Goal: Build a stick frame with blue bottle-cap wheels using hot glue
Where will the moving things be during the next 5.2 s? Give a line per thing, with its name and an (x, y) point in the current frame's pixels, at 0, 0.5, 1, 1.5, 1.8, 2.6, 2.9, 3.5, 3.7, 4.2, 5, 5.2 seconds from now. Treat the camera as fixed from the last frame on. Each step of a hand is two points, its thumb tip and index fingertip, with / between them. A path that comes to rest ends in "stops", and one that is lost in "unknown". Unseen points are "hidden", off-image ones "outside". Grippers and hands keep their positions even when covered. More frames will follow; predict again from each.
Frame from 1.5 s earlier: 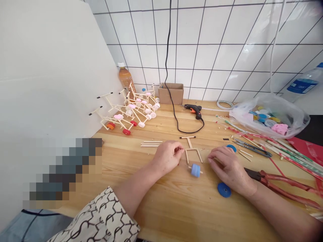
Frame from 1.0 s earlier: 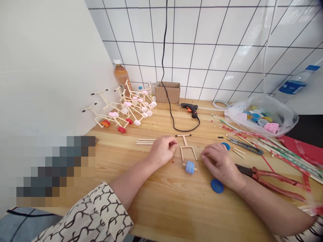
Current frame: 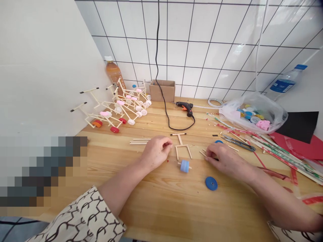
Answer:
wooden axle stick: hidden hidden hidden hidden hidden hidden (233, 128) (210, 147) (194, 156) (188, 175) (188, 180) (188, 181)
left hand: (170, 145)/(173, 147) (179, 153)/(179, 156) (179, 151)/(179, 156) (171, 141)/(173, 143) (170, 141)/(172, 142) (175, 145)/(176, 147) (174, 145)/(176, 147) (176, 147)/(179, 147) (183, 155)/(186, 148) (186, 172)/(184, 179) (176, 185)/(173, 185) (175, 185)/(173, 185)
right hand: (208, 156)/(210, 160) (207, 152)/(207, 157) (206, 151)/(205, 156) (208, 150)/(204, 154) (207, 150)/(204, 154) (240, 139)/(240, 140) (238, 134)/(239, 135) (208, 148)/(209, 151) (199, 159)/(199, 164) (199, 180)/(195, 181) (205, 173)/(204, 181) (208, 171)/(206, 179)

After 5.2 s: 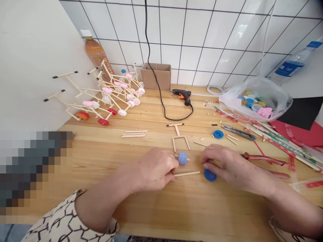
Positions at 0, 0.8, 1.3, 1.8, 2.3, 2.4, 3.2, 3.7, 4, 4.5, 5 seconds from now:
blue bottle-cap wheel: (210, 174) (210, 174) (210, 174) (210, 174) (211, 175) (210, 176) (202, 166) (196, 171) (197, 169) (196, 169) (194, 167)
wooden axle stick: (187, 173) (193, 175) (189, 159) (198, 196) (196, 173) (196, 171) (194, 167) (191, 170) (193, 169) (195, 168) (198, 167)
left hand: (172, 178)/(170, 179) (195, 180)/(190, 177) (187, 160)/(189, 165) (198, 196)/(191, 201) (193, 172)/(195, 181) (193, 170)/(194, 179) (196, 168)/(198, 177) (192, 172)/(191, 179) (193, 171)/(196, 175) (194, 172)/(196, 177) (196, 169)/(196, 172)
right hand: (207, 163)/(206, 171) (204, 174)/(205, 181) (217, 141)/(219, 145) (214, 152)/(215, 154) (214, 184)/(212, 179) (213, 181)/(211, 179) (209, 168)/(197, 160) (198, 182)/(193, 166) (197, 180)/(194, 165) (196, 180)/(194, 165) (196, 177)/(193, 159)

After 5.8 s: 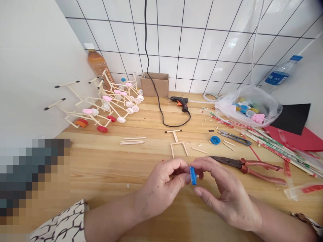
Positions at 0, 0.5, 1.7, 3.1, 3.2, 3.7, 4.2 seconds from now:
blue bottle-cap wheel: (193, 175) (194, 178) (195, 175) (192, 168) (192, 167) (189, 165) (187, 165)
wooden axle stick: (197, 176) (199, 178) (176, 177) (195, 168) (194, 166) (192, 164) (191, 163)
left hand: (199, 177)/(199, 182) (198, 177)/(197, 183) (195, 173)/(194, 171) (196, 168)/(194, 166) (195, 167)/(193, 166) (189, 164)/(190, 163) (191, 164)/(183, 161)
right hand: (198, 187)/(192, 168) (196, 185)/(193, 172) (197, 182)/(193, 167) (195, 179)/(188, 162) (195, 180)/(188, 161) (198, 166)/(188, 160) (193, 172)/(187, 159)

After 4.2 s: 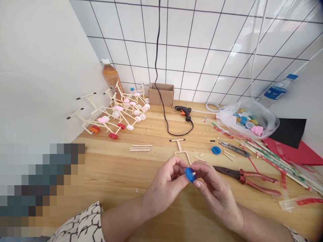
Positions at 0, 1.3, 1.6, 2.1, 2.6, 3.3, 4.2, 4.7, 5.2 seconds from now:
blue bottle-cap wheel: (191, 175) (191, 174) (190, 174) (190, 174) (190, 174) (189, 175) (190, 175) (195, 177) (201, 176)
wooden axle stick: (194, 173) hidden (182, 177) hidden hidden hidden hidden hidden (204, 176)
left hand: (194, 174)/(187, 171) (192, 174)/(194, 178) (188, 169)/(191, 180) (192, 171)/(191, 179) (190, 171)/(191, 178) (194, 176)/(192, 178) (194, 177)/(190, 177) (201, 178)/(196, 179) (204, 178)/(201, 169)
right hand: (195, 181)/(191, 170) (193, 183)/(187, 170) (193, 182)/(186, 170) (192, 182)/(186, 170) (192, 182)/(186, 168) (192, 183)/(186, 170) (193, 183)/(188, 170) (198, 185)/(192, 172) (203, 184)/(198, 169)

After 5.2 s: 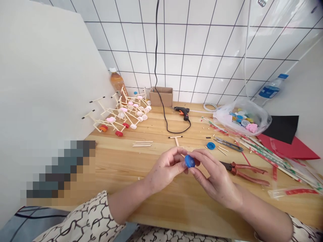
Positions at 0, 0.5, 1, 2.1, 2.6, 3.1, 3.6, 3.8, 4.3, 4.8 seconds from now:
blue bottle-cap wheel: (190, 161) (189, 154) (185, 151) stops
wooden axle stick: (192, 161) (192, 154) (188, 150) (187, 152) (187, 152) (187, 152) (187, 151) (188, 151) (187, 150) hidden
left hand: (192, 163)/(191, 157) (191, 153)/(190, 148) (187, 151)/(189, 146) (186, 151)/(191, 149) (184, 152)/(191, 149) (182, 151)/(190, 151) (185, 150)/(192, 149) stops
right hand: (192, 168)/(187, 155) (191, 160)/(186, 148) (188, 158)/(181, 145) (188, 158)/(182, 146) (188, 158)/(182, 146) (188, 158)/(182, 146) (188, 157)/(182, 146) (188, 157)/(183, 146) (188, 157)/(185, 146) (189, 157)/(186, 150)

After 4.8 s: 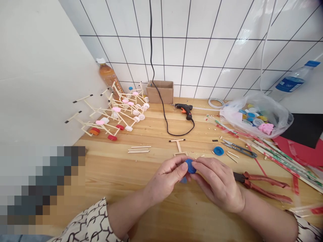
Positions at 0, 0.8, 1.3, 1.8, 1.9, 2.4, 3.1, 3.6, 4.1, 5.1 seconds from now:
blue bottle-cap wheel: (190, 166) (191, 167) (191, 167) (191, 166) (191, 166) (191, 165) (189, 165) (187, 163) (187, 163) (183, 158)
wooden axle stick: hidden hidden hidden hidden hidden (193, 164) (192, 164) (190, 162) (189, 162) (186, 157)
black hot glue gun: (185, 109) (185, 109) (185, 109) (185, 109) (185, 109) (185, 109) (185, 109) (183, 107) (190, 100) (234, 153)
left hand: (190, 164)/(198, 163) (188, 166)/(197, 162) (189, 165)/(198, 162) (190, 164)/(199, 163) (189, 164)/(199, 163) (188, 163)/(197, 163) (188, 163)/(196, 166) (186, 161)/(193, 164) (186, 161)/(193, 164) (182, 157)/(188, 157)
right hand: (195, 174)/(191, 167) (195, 176)/(192, 168) (195, 176)/(192, 169) (197, 174)/(193, 168) (196, 175)/(192, 167) (198, 173)/(194, 163) (194, 118)/(196, 121) (186, 112)/(189, 111) (194, 108)/(194, 111) (240, 170)/(231, 164)

